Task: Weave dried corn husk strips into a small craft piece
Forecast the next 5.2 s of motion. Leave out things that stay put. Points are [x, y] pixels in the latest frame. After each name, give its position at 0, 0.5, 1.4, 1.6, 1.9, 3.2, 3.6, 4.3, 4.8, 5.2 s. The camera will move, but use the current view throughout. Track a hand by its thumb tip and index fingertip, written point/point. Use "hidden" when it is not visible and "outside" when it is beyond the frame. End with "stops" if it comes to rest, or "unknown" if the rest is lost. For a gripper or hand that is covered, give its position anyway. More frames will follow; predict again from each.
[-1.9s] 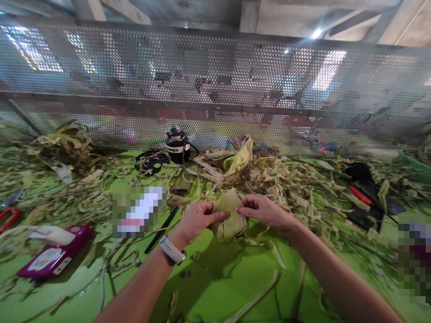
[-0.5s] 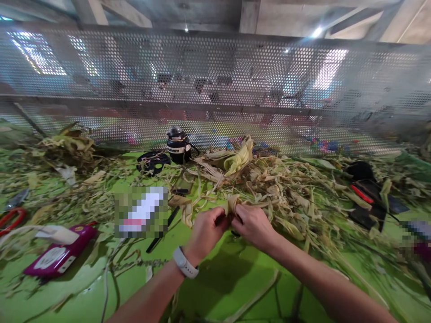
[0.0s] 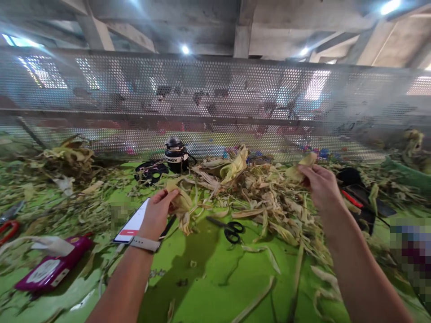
pale yellow-green corn husk: [179, 195] [213, 213] [228, 219] [227, 219] [226, 220] [227, 225] [226, 225] [227, 216] [172, 193] [205, 205]
left hand: [180, 192]/[179, 192] [214, 208]/[218, 207] [227, 222]/[223, 223] [228, 225]/[223, 230] [228, 227]/[225, 231] [221, 228]/[221, 237] [221, 227]/[220, 236] [221, 226]/[223, 232] [165, 187]/[164, 189] [206, 203]/[208, 203]
right hand: [293, 168]/[294, 172] [249, 197]/[256, 201] [228, 221]/[234, 228] [230, 224]/[233, 231] [230, 227]/[234, 233] [232, 227]/[236, 234] [231, 227]/[233, 231] [230, 225]/[230, 230] [289, 172]/[289, 175] [253, 193]/[252, 194]

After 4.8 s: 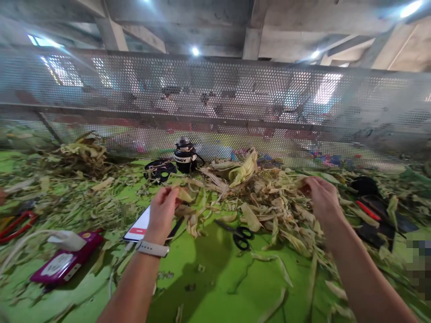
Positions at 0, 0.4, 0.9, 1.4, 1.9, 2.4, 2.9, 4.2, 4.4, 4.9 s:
pale yellow-green corn husk: [183, 195] [216, 209] [227, 220] [225, 219] [231, 220] [221, 216] [222, 218] [231, 223] [230, 223] [232, 226]
left hand: [176, 188]/[175, 189] [217, 207]/[218, 206] [229, 214]/[229, 218] [220, 211]/[224, 208] [236, 217]/[228, 227] [226, 214]/[223, 222] [224, 212]/[224, 217] [238, 228]/[233, 229] [237, 233]/[231, 235] [237, 234]/[237, 233]
right hand: [303, 179]/[303, 182] [267, 200]/[265, 200] [238, 224]/[236, 202] [252, 211]/[254, 215] [239, 225]/[243, 225] [233, 237]/[235, 238] [242, 226]/[237, 230] [236, 228]/[241, 237] [236, 231]/[241, 239] [232, 235]/[240, 237]

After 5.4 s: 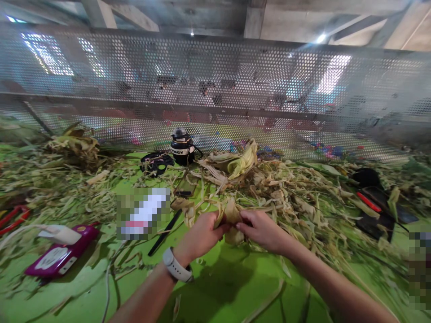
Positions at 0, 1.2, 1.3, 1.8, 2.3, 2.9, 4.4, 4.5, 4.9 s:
pale yellow-green corn husk: [230, 217] [185, 192] [203, 199] [227, 212] [218, 205] [220, 206] [251, 199] [263, 188] [257, 187]
left hand: [229, 226]/[231, 227] [194, 194]/[193, 197] [213, 203]/[211, 206] [239, 218]/[237, 225] [230, 207]/[229, 203] [228, 208]/[228, 208] unknown
right hand: [238, 225]/[243, 231] [284, 186]/[286, 192] [266, 196]/[270, 201] [232, 228]/[233, 219] [230, 218]/[227, 204] [230, 215]/[233, 216] [256, 196]/[263, 204] [266, 186]/[269, 193] [262, 192]/[263, 195]

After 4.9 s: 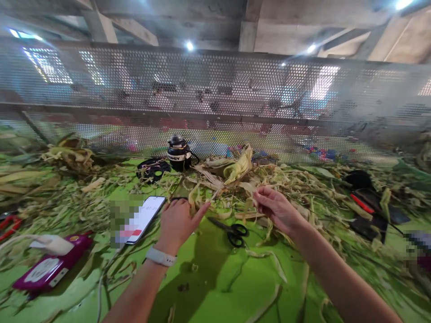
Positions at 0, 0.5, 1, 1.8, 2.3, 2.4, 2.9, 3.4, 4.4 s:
pale yellow-green corn husk: [251, 191] [231, 207] [223, 205] [239, 203] [251, 188] [252, 188] [236, 207] [231, 212] [232, 211]
left hand: [207, 205]/[192, 215] [232, 219]/[239, 234] [231, 219]/[233, 228] [234, 224]/[240, 231] [185, 227]/[198, 227] [188, 225]/[197, 228] [213, 231]/[209, 231] [217, 213]/[211, 197] [232, 227]/[236, 226]
right hand: [255, 195]/[257, 198] [235, 212]/[238, 214] [226, 221]/[232, 220] [229, 219]/[225, 218] [245, 198]/[243, 196] [246, 199]/[242, 196] [234, 220]/[228, 220] [229, 225]/[225, 225] [228, 220]/[230, 225]

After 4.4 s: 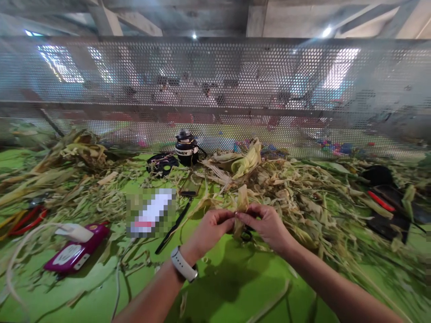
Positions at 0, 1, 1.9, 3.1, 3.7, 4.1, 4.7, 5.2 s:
pale yellow-green corn husk: [241, 206] [188, 175] [231, 196] [244, 226] [247, 225] [231, 221] [236, 223] [235, 220]
left hand: [241, 222]/[245, 221] [191, 186]/[187, 184] [233, 213]/[231, 207] [246, 231]/[243, 217] [238, 222]/[241, 209] [231, 219]/[231, 200] [221, 214]/[224, 201] [217, 214]/[221, 210]
right hand: [237, 215]/[239, 220] [247, 199]/[245, 204] [255, 237]/[255, 239] [256, 208]/[255, 210] [257, 207]/[254, 215] [234, 219]/[231, 234] [258, 227]/[266, 240] [260, 221]/[272, 235]

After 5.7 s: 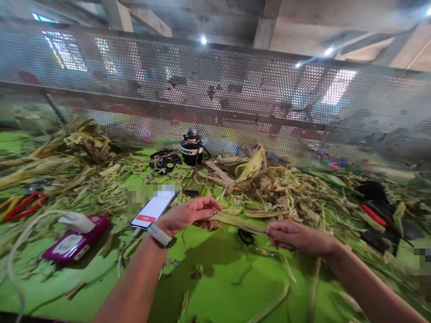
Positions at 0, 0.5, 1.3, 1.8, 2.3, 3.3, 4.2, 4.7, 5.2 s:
pale yellow-green corn husk: [237, 222] [248, 222] [211, 205] [212, 205] [223, 205] [216, 191] [211, 204] [242, 222] [245, 216]
left hand: [219, 212]/[221, 212] [225, 224]/[235, 214] [229, 205]/[236, 200] [232, 203]/[236, 204] unknown
right hand: [268, 233]/[275, 247] [277, 225]/[283, 236] [224, 201]/[236, 212] [232, 210]/[235, 220] [231, 213]/[233, 224] [278, 209]/[278, 214] [281, 178]/[289, 186] [266, 181]/[268, 182] [275, 205]/[279, 210]

